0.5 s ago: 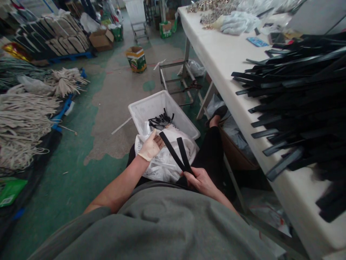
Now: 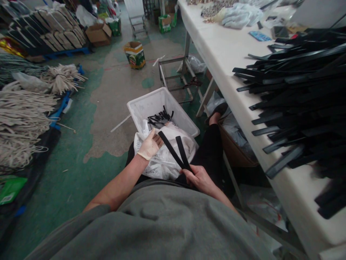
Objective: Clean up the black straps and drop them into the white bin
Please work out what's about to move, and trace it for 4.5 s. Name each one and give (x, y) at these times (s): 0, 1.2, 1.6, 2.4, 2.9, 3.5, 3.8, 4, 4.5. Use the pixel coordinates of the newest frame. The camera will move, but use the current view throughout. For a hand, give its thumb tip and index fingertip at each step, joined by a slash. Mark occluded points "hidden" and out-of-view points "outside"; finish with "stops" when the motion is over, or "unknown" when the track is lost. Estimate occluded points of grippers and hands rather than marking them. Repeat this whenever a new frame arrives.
black strap: (171, 150) (178, 121) (176, 146) (174, 151) (173, 146) (178, 144) (175, 155) (172, 168) (169, 184)
black strap: (183, 153) (191, 121) (184, 142) (178, 144) (177, 138) (174, 132) (193, 136) (202, 163) (210, 118)
clear plastic sleeve: (147, 129) hidden (166, 132) (163, 139) (167, 138) (170, 142) (168, 149) (168, 160) (176, 181)
right hand: (183, 171)/(182, 177) (184, 139)/(183, 145) (182, 153)/(184, 160) (179, 155)/(182, 162) (178, 151)/(180, 158) (176, 147)/(173, 146) (183, 152)/(182, 155) (195, 184)/(192, 189) (200, 131)/(190, 130)

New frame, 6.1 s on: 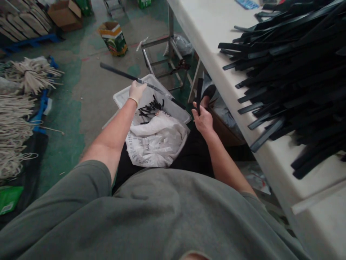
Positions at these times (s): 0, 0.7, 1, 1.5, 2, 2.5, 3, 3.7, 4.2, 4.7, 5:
black strap: (199, 96) (186, 128) (187, 125) (180, 128) (176, 119) (167, 137) (178, 103) (174, 101) (161, 111) (180, 99) (180, 99)
clear plastic sleeve: hidden hidden hidden hidden hidden hidden hidden (168, 145) (172, 152) (170, 156) (170, 157)
left hand: (147, 85)/(145, 85) (153, 124)/(153, 127) (146, 103)/(152, 108) (164, 157)/(165, 159) (161, 156)/(161, 157) (164, 163)/(165, 163) (162, 157)/(163, 152) (167, 145)/(167, 143) (166, 137)/(164, 136) (173, 159)/(172, 158) (175, 164)/(175, 166)
right hand: (192, 109)/(193, 104) (177, 138)/(175, 141) (176, 136)/(172, 138) (169, 121)/(169, 124) (168, 124)/(169, 136) (159, 128)/(156, 138) (164, 122)/(165, 126) (163, 122)/(166, 126) (160, 128)/(162, 130) (168, 118)/(170, 121) (169, 118)/(171, 121)

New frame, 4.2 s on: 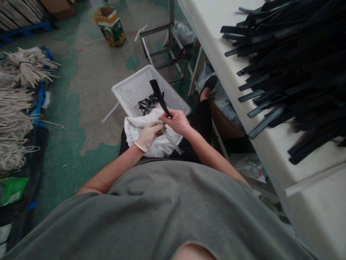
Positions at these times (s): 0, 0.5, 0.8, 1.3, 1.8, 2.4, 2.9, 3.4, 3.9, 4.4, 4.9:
black strap: (161, 100) (180, 86) (180, 86) (179, 108) (168, 123) (166, 124) (165, 126) (158, 115) (164, 124) (163, 121) (168, 126)
clear plastic sleeve: (171, 140) (170, 145) (169, 146) (112, 55) (147, 108) (151, 114) (158, 119) (147, 109) (151, 117) (155, 116) (156, 118)
left hand: (165, 125)/(164, 125) (173, 147)/(171, 147) (174, 151)/(175, 154) (120, 61)/(123, 62) (152, 107)/(153, 112) (157, 113)/(156, 116) (164, 120)/(163, 123) (161, 116)/(162, 119) (160, 118)/(162, 120) stops
right hand: (160, 117)/(162, 119) (167, 107)/(169, 110) (168, 107)/(170, 110) (177, 119)/(174, 118) (173, 130)/(175, 139) (170, 132)/(175, 138) (169, 130)/(170, 138) (170, 125)/(168, 115) (169, 126)/(166, 113) (169, 127)/(166, 116) (167, 131)/(163, 121)

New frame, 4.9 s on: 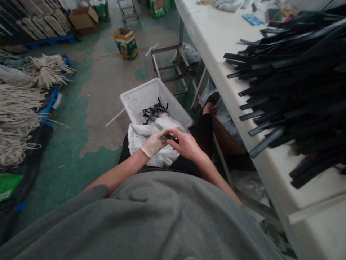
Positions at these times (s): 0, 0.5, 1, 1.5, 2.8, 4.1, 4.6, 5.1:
black strap: (170, 136) (169, 138) (162, 157) (163, 170) (178, 148) (162, 102) hidden hidden
clear plastic sleeve: (160, 128) (161, 129) (160, 151) (169, 166) (168, 159) (157, 97) hidden hidden
left hand: (164, 129)/(166, 131) (166, 133)/(170, 134) (146, 118)/(151, 117) (166, 144)/(170, 142) (167, 136)/(169, 144) (154, 90)/(149, 93) (155, 138)/(154, 140) (143, 126)/(144, 129)
right hand: (169, 141)/(166, 132) (171, 137)/(164, 136) (191, 168)/(186, 173) (184, 111)/(179, 112) (221, 113)/(210, 112) (197, 122)/(200, 112) (188, 143)/(186, 139) (170, 142)/(168, 143)

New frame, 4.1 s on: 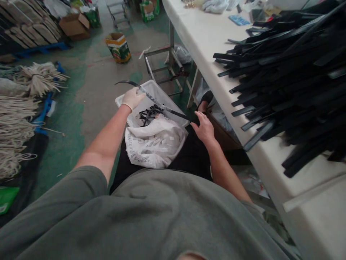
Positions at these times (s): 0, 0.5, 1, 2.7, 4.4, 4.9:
left hand: (148, 92)/(144, 96) (152, 140)/(151, 142) (139, 128)/(140, 131) (169, 150)/(167, 154) unknown
right hand: (192, 121)/(194, 112) (185, 142)/(183, 138) (167, 142)/(165, 143) (166, 136)/(167, 140) unknown

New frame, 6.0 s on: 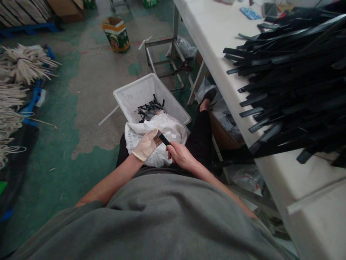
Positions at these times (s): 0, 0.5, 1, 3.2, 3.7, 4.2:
black strap: (165, 141) (166, 146) (164, 146) (164, 102) (145, 83) (131, 72)
clear plastic sleeve: (157, 132) (157, 136) (141, 121) (109, 12) hidden outside
left hand: (159, 129)/(158, 131) (156, 134)/(159, 134) (141, 124)/(145, 122) (130, 39)/(133, 39) (118, 11)/(148, 23) outside
right hand: (168, 147)/(167, 152) (163, 151)/(165, 152) (175, 163)/(179, 169) (180, 132)/(174, 137) unknown

